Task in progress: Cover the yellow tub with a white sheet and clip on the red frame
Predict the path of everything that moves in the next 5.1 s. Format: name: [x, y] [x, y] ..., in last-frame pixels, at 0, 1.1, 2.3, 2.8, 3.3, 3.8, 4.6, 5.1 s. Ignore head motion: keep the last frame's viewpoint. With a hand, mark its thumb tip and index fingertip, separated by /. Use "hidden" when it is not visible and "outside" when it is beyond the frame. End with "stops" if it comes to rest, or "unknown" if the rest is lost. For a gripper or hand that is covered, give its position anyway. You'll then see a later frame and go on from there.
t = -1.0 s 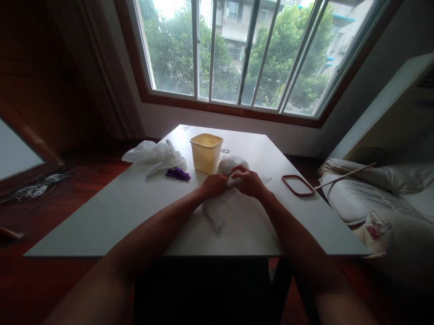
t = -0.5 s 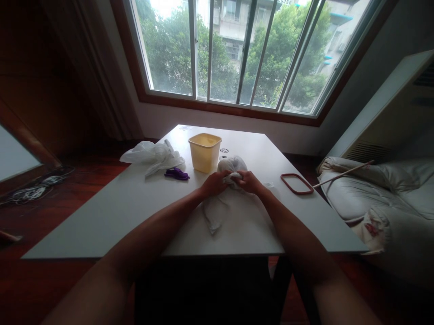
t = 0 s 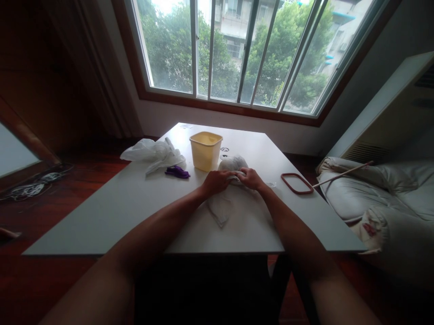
left hand: [232, 180]/[235, 174] [230, 172]/[232, 171] [232, 182]/[230, 165] [225, 173]/[223, 167] [212, 171]/[215, 171] unknown
right hand: [236, 174]/[239, 177] [239, 173]/[239, 167] [245, 168]/[246, 169] [258, 164]/[258, 164] [266, 163]/[266, 166] [249, 161]/[247, 163] [235, 178]/[230, 172] [231, 178]/[231, 177]

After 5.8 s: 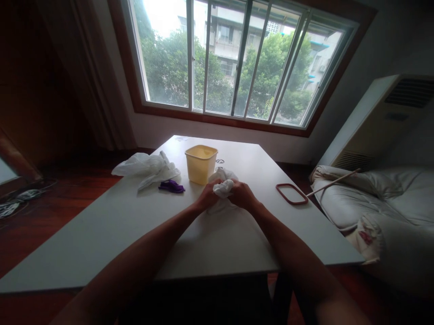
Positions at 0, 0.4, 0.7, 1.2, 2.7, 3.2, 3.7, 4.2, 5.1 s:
filled white plastic bag: [223, 185] [228, 181] [228, 180] [226, 185] [266, 171] stops
yellow plastic tub: [201, 164] [201, 164] [201, 164] [201, 164] [202, 164] [199, 164] [213, 172] [221, 171] [222, 166]
left hand: [224, 188]/[222, 190] [224, 192]/[233, 190] [229, 193]/[232, 190] [223, 190]/[228, 186] [203, 172]/[203, 157] [203, 171]/[202, 159] [210, 175]/[204, 165] [212, 178]/[207, 171] [181, 183]/[173, 180]
right hand: [225, 195]/[224, 189] [235, 190]/[231, 182] [237, 190]/[232, 182] [232, 195]/[226, 189] [262, 181]/[267, 173] [250, 174]/[257, 164] [232, 186]/[237, 169] [229, 190]/[231, 174] [230, 192]/[229, 192]

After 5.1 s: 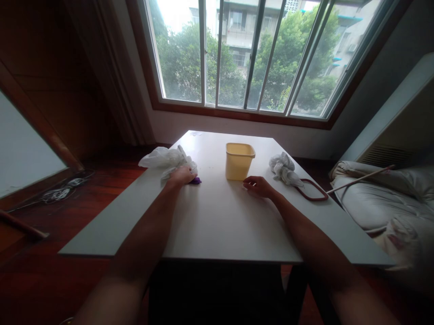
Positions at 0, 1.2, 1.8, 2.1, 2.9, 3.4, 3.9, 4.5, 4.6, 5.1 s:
yellow plastic tub: [239, 162] [239, 162] [239, 162] [239, 162] [239, 162] [239, 162] [236, 159] [232, 165] [231, 164] [230, 168]
purple cloth: [195, 181] [224, 176] [233, 180] [231, 179] [237, 181] [239, 179] [237, 173] [237, 185] [236, 185] [252, 175]
left hand: [198, 175]/[191, 172] [222, 177]/[221, 178] [231, 176]/[232, 174] [229, 180]/[234, 176] [231, 185]/[233, 181] [230, 179]/[232, 183] [233, 184]/[235, 186] [234, 184]/[214, 152] [233, 184]/[213, 152] [229, 183]/[221, 154]
right hand: [245, 184]/[244, 185] [232, 186]/[230, 178] [236, 182]/[235, 179] [235, 179]/[239, 183] [238, 176]/[240, 180] [239, 184]/[242, 183] [241, 170]/[241, 167] [239, 180]/[242, 180] [238, 182]/[241, 182] [254, 172]/[252, 173]

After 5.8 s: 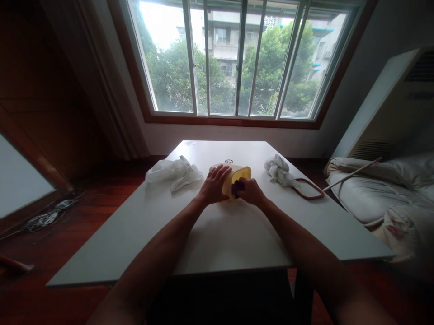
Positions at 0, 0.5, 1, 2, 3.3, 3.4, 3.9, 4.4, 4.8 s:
yellow plastic tub: [232, 181] [232, 183] [235, 180] [243, 186] [243, 185] [243, 185] [244, 185] [243, 183] [241, 181]
purple cloth: [238, 188] [237, 192] [234, 191] hidden [238, 197] [238, 196] [238, 183] [237, 187] [234, 187]
left hand: [230, 194]/[231, 169] [232, 196]/[233, 171] [229, 193]/[226, 165] [239, 201]/[241, 176] [238, 198]/[235, 171] [238, 197]/[234, 171] [239, 197]/[237, 172] [237, 197]/[233, 169] [235, 196]/[230, 169]
right hand: [238, 190]/[237, 189] [239, 195]/[234, 198] [239, 190]/[236, 197] [235, 194]/[235, 195] [242, 197]/[237, 203] [241, 196]/[238, 202] [239, 192]/[231, 186] [240, 194]/[234, 195] [240, 192]/[235, 195]

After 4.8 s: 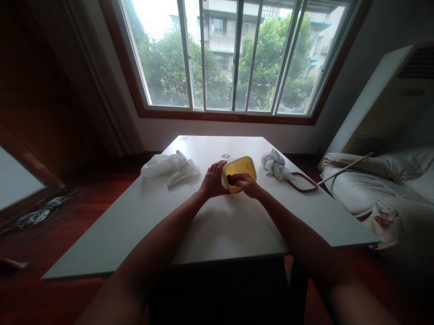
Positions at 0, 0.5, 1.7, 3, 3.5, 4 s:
purple cloth: [231, 180] [232, 180] [239, 172] [241, 167] [242, 164] [243, 173]
left hand: [232, 189]/[227, 162] [232, 188]/[226, 161] [235, 190]/[233, 165] [233, 188]/[230, 161] [229, 185]/[228, 159] [234, 190]/[238, 165]
right hand: [236, 185]/[231, 187] [235, 187]/[230, 189] [239, 178]/[234, 168] [240, 175]/[234, 161] [241, 179]/[235, 168] [235, 190]/[233, 185]

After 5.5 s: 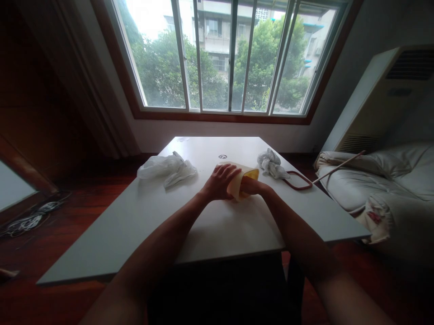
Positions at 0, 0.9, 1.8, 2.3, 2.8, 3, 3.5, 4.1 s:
yellow plastic tub: [238, 181] [229, 170] [227, 165] [226, 163] [230, 162] stops
purple cloth: hidden [259, 159] [254, 170] stops
loose white plastic sheet: [167, 168] [167, 168] [167, 168] [167, 168] [167, 168] [167, 168] [173, 172] [208, 180]
left hand: [235, 194]/[241, 170] [226, 185]/[217, 157] [225, 180]/[210, 155] [220, 173]/[214, 163] [224, 184]/[220, 166] [215, 181]/[213, 171] [198, 185]/[194, 182] [216, 180]/[224, 165]
right hand: [236, 189]/[235, 188] [259, 165]/[256, 157] [234, 177]/[236, 169] [235, 174]/[238, 164] [236, 177]/[239, 164] [240, 174]/[242, 169] [234, 183]/[232, 175] [234, 175]/[234, 176]

